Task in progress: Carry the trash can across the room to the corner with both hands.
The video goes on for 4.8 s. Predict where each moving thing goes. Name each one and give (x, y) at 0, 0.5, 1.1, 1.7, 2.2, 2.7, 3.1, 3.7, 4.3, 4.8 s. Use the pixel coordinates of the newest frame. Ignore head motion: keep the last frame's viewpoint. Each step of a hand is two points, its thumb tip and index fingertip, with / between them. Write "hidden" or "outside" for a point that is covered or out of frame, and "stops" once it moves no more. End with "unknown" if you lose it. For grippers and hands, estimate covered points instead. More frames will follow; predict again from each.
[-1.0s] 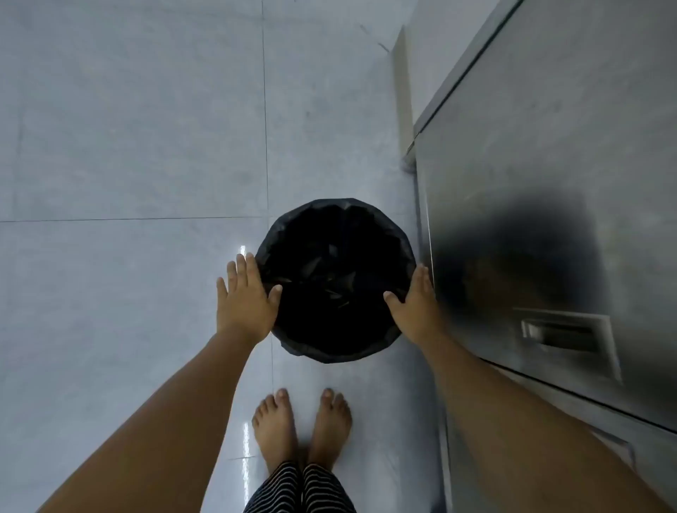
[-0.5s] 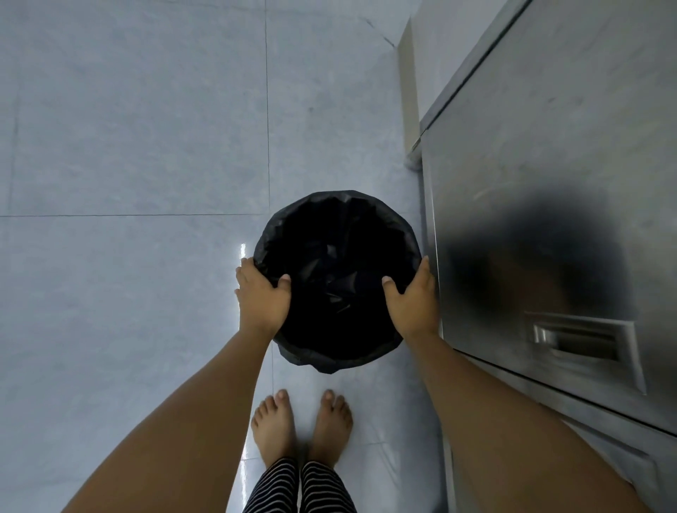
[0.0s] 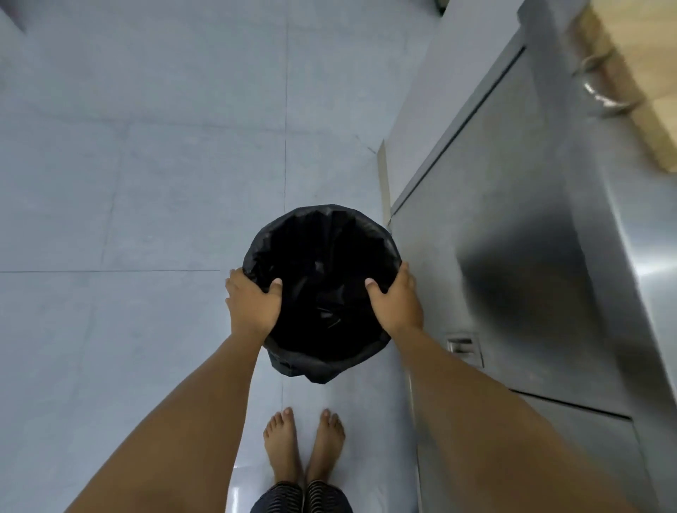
black trash can with liner: (323, 291) (304, 236) (348, 106) outside outside outside outside outside outside outside
left hand: (279, 279)/(248, 274) (222, 195)/(191, 202) (275, 52)/(231, 81) outside outside outside outside outside outside outside
right hand: (370, 277)/(407, 260) (374, 202)/(426, 182) (427, 51)/(475, 43) outside outside outside outside outside outside outside

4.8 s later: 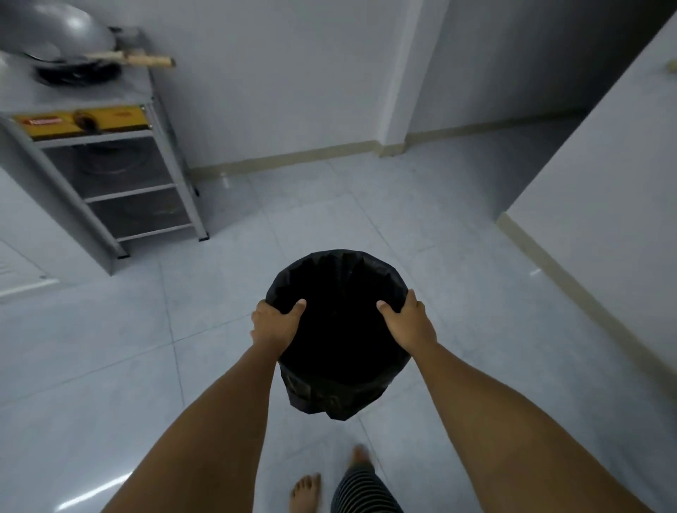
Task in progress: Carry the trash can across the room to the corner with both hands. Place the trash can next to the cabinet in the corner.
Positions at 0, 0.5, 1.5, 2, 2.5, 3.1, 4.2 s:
black trash can with liner: (337, 331) (326, 244) (255, 151) (240, 152) (241, 186) (244, 187) (231, 165)
left hand: (304, 296)/(273, 304) (294, 218)/(267, 240) (229, 132)/(213, 159) (221, 141)/(208, 161) (225, 183)/(212, 194) (223, 184)/(212, 188) (214, 165)/(201, 165)
right hand: (380, 299)/(412, 289) (355, 212)/(377, 203) (272, 129)/(289, 127) (254, 136)/(269, 133) (253, 174)/(264, 168) (260, 184)/(268, 178) (247, 160)/(252, 153)

